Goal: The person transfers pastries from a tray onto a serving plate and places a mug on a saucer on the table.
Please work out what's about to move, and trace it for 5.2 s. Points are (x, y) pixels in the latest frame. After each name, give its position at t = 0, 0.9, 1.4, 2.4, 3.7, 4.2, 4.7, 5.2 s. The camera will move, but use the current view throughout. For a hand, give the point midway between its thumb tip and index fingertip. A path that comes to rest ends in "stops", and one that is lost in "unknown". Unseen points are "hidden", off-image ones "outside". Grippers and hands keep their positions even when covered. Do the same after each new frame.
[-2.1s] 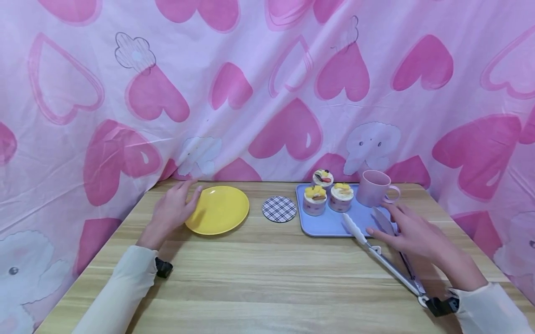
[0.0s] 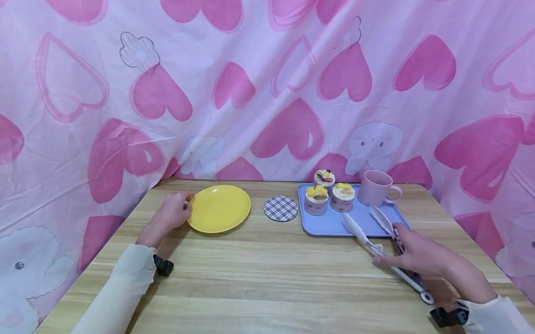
metal tongs with white tips: (389, 250) (388, 240) (387, 233) (385, 226) (378, 219) stops
right hand: (388, 241) (389, 238) (386, 226) (389, 228) (376, 221) stops

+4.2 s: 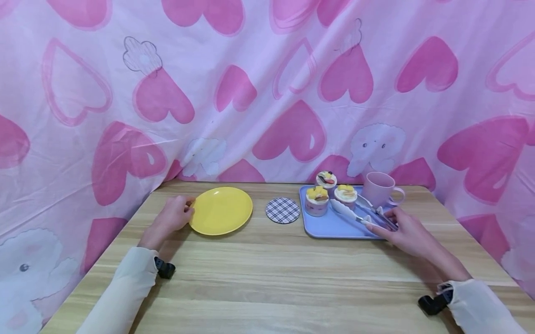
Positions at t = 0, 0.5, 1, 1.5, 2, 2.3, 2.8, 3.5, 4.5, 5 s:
metal tongs with white tips: (380, 220) (379, 221) (379, 220) (379, 218) (380, 215) (379, 213) (379, 209) (372, 202) (359, 198) (349, 197)
cream cupcake with yellow topping: (345, 198) (345, 197) (345, 196) (345, 193) (346, 190) (346, 187) (346, 183) (340, 175) (327, 172) (317, 171)
right hand: (378, 223) (378, 225) (379, 224) (379, 221) (380, 218) (380, 216) (381, 211) (374, 205) (359, 203) (350, 200)

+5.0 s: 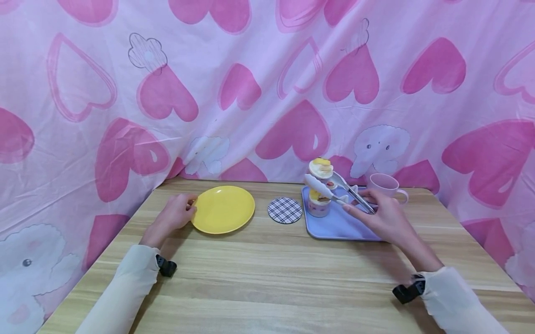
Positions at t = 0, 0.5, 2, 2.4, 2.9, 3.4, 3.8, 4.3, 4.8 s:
metal tongs with white tips: (353, 199) (342, 198) (314, 205) (309, 207) (300, 209) (294, 210) (285, 211) (279, 211) (275, 210)
cream cupcake with yellow topping: (321, 172) (310, 172) (284, 181) (280, 185) (270, 187) (264, 189) (256, 191) (249, 193) (246, 191)
right hand: (353, 202) (342, 201) (315, 209) (310, 211) (301, 212) (293, 213) (286, 214) (279, 215) (275, 214)

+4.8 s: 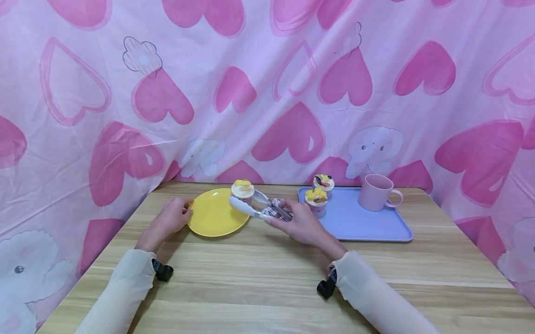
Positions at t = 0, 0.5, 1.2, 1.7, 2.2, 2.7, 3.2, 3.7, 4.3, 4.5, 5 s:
metal tongs with white tips: (272, 212) (267, 209) (258, 207) (253, 205) (250, 205) (249, 205) (251, 206) (254, 204) (260, 206) (263, 208) (273, 210)
cream cupcake with yellow topping: (242, 193) (238, 190) (231, 192) (227, 192) (226, 192) (223, 196) stops
right hand: (272, 215) (267, 212) (257, 213) (252, 213) (250, 213) (249, 214) (252, 214) (254, 209) (259, 209) (263, 211) (272, 213)

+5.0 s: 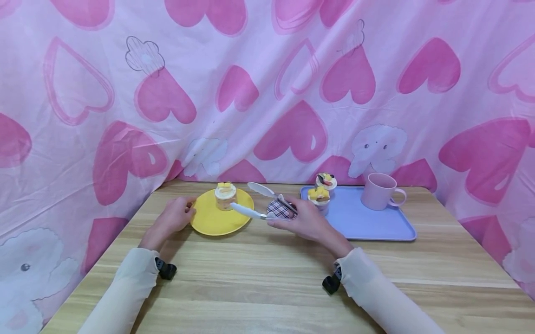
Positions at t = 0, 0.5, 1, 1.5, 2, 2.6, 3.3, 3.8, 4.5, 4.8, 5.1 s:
metal tongs with white tips: (275, 209) (286, 206) (298, 208) (312, 205) (323, 204) (337, 206) (345, 207) stops
right hand: (274, 212) (287, 210) (300, 216) (311, 215) (323, 212) (337, 213) (344, 213) stops

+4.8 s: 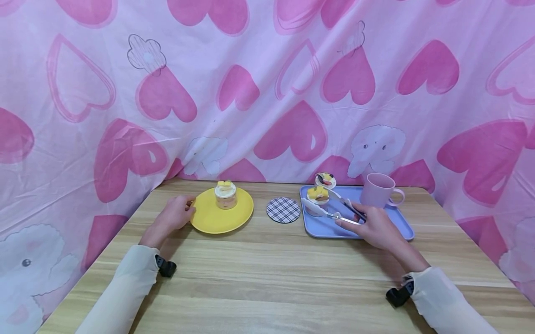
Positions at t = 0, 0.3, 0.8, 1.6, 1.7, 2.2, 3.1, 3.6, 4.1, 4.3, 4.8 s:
metal tongs with white tips: (344, 211) (344, 211) (344, 211) (344, 216) (343, 216) (344, 216) (342, 214) (339, 213) (336, 214) (334, 214) (330, 215)
cupcake with yellow fruit chunks: (318, 200) (318, 200) (318, 200) (317, 201) (316, 201) (316, 200) (315, 197) (312, 197) (308, 198) (306, 199) (302, 199)
right hand: (346, 214) (346, 214) (346, 215) (344, 222) (344, 223) (345, 220) (344, 217) (341, 217) (336, 217) (334, 218) (331, 218)

